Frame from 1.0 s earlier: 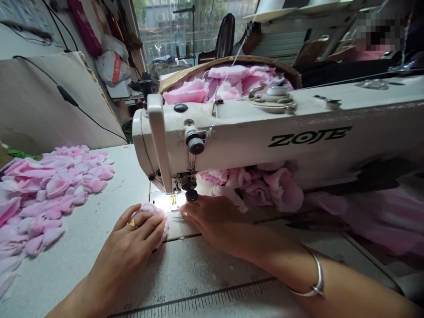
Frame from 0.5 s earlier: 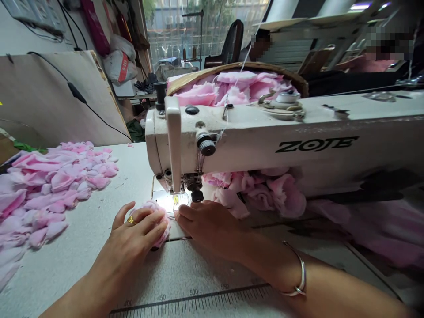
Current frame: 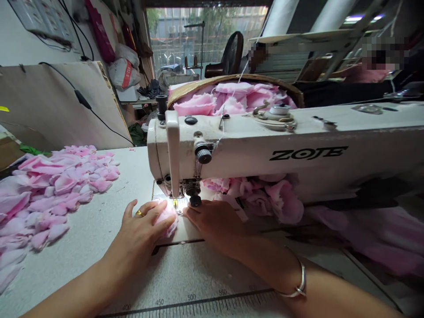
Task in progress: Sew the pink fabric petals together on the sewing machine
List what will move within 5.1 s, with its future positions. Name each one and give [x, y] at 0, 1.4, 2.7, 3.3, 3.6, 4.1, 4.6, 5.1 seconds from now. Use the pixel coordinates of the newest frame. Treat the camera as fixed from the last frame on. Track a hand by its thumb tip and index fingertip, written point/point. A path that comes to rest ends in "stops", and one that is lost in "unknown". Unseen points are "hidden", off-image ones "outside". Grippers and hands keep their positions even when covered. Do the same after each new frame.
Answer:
pink fabric flower: [166, 219] [166, 212] [164, 212] [158, 209] stops
small pink fabric petal: hidden hidden hidden hidden [101, 182] [140, 215] [164, 226] [163, 227]
metal tweezers: hidden [184, 222] hidden [173, 278] [174, 268] [185, 234] [186, 228] [179, 225]
left hand: [158, 226]/[176, 219] [160, 213]/[172, 211] [168, 223]/[178, 224] [112, 182]/[116, 185] [103, 186]/[107, 188] [142, 213]/[145, 224] [169, 223]/[165, 231] [168, 224]/[159, 228]
right hand: [198, 216]/[193, 221] [183, 223]/[181, 216] [183, 255]/[180, 255] [173, 265]/[173, 274] [175, 261]/[171, 270] [172, 236]/[164, 230] [174, 230]/[170, 220] [179, 227]/[169, 225]

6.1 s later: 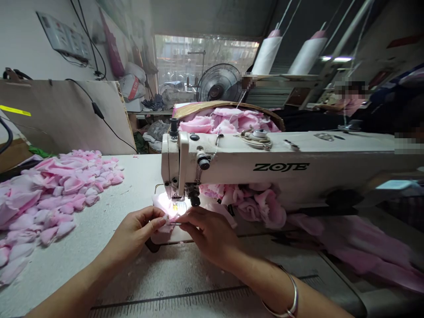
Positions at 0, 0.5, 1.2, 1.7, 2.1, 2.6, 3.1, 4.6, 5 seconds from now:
pink fabric flower: [164, 207] [164, 207] [168, 213] [169, 215] [171, 214] [169, 214] [165, 210] [163, 207] [164, 206]
small pink fabric petal: [168, 223] [169, 224] [174, 218] [175, 219] [177, 217] [176, 219] [175, 219] hidden hidden
metal tweezers: [180, 223] [181, 224] [195, 212] hidden hidden hidden hidden hidden hidden
left hand: [167, 217]/[167, 222] [170, 220]/[170, 222] [170, 216]/[168, 219] [170, 216]/[169, 216] [170, 218]/[172, 218] [174, 223]/[178, 217] stops
right hand: [183, 224]/[174, 223] [183, 225]/[176, 225] [199, 216]/[197, 218] [187, 214]/[187, 217] [189, 210]/[192, 213] [193, 208]/[194, 212] [191, 208]/[191, 212] stops

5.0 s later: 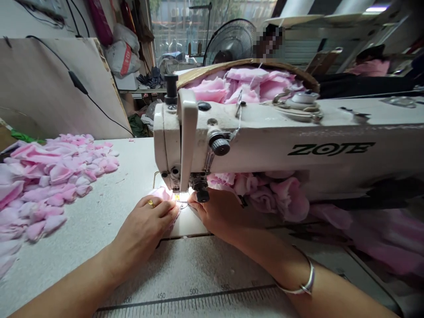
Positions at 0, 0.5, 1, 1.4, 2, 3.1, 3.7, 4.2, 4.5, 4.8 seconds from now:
pink fabric flower: [163, 197] [164, 195] [169, 206] [170, 207] [166, 197] [171, 206] [171, 203] [169, 198] [170, 196] [168, 194]
left hand: [173, 219]/[181, 210] [173, 213]/[179, 206] [165, 206]/[171, 205] [169, 208]/[175, 204] [171, 214]/[180, 204] [167, 201]/[168, 206] [175, 207]/[177, 207] [172, 215]/[181, 208] [175, 217]/[182, 210] [174, 211]/[179, 206]
right hand: [195, 201]/[194, 206] [195, 197]/[195, 201] [196, 203]/[198, 207] [199, 203]/[196, 205] [195, 202]/[196, 204] [197, 209]/[192, 209] [196, 210]/[192, 213] [201, 206]/[196, 212] [200, 206]/[198, 213] [200, 201]/[197, 206]

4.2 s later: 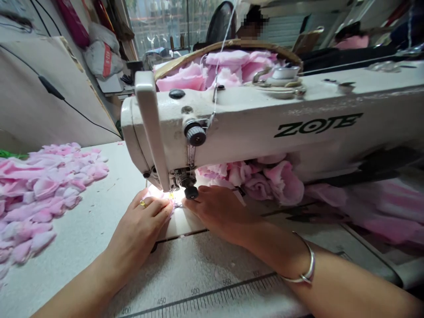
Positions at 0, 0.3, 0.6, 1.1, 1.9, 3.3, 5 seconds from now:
metal tweezers: hidden hidden hidden hidden hidden [181, 205] [171, 239]
left hand: [167, 216]/[176, 207] [170, 217]/[176, 209] [169, 211]/[174, 205] [164, 203]/[167, 204] [169, 214]/[176, 204] [158, 199]/[162, 201] [169, 211]/[171, 213]
right hand: [196, 202]/[192, 209] [195, 202]/[194, 209] [195, 197]/[192, 203] [197, 200]/[191, 204] [194, 200]/[193, 203] [189, 206]/[189, 205] [182, 230]/[177, 228]

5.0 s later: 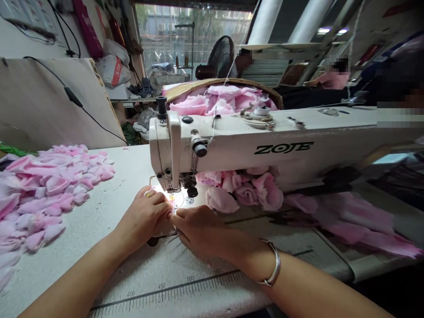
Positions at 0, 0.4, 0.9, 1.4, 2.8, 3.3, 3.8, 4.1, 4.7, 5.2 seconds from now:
pink fabric flower: [166, 205] [165, 204] [164, 200] [158, 194] stops
metal tweezers: [172, 235] [184, 210] [187, 248] [185, 239] hidden hidden [185, 215] [182, 211] [183, 208] [184, 207]
left hand: [171, 210]/[172, 213] [171, 211]/[173, 213] [171, 210]/[173, 209] [81, 182]/[87, 190] unknown
right hand: [181, 228]/[177, 226] [189, 212]/[179, 208] [188, 239]/[168, 239] [189, 234]/[170, 235] unknown

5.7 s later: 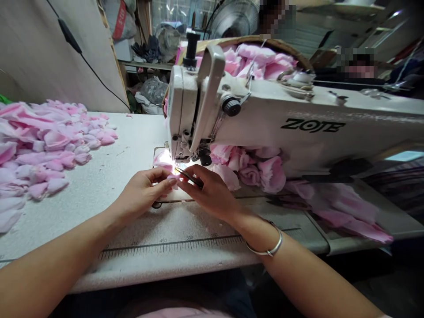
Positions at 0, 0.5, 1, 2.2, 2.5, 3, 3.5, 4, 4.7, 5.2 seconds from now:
pink fabric flower: [164, 162] [164, 162] [164, 162] [170, 172] stops
small pink fabric petal: [173, 180] [172, 179] [172, 179] [177, 177] stops
left hand: [180, 178]/[177, 184] [177, 174]/[177, 176] [177, 178]/[174, 180] [170, 167]/[167, 171] [170, 174]/[168, 174] [172, 175]/[171, 176] [175, 178]/[172, 177] [177, 180]/[182, 178] [173, 181]/[183, 178] [173, 177]/[179, 177]
right hand: [182, 180]/[181, 178] [189, 180]/[180, 177] [188, 181]/[181, 181] [191, 183]/[194, 189] [190, 183]/[200, 192] [191, 180]/[198, 185] [189, 179]/[195, 182] [192, 178]/[196, 184] stops

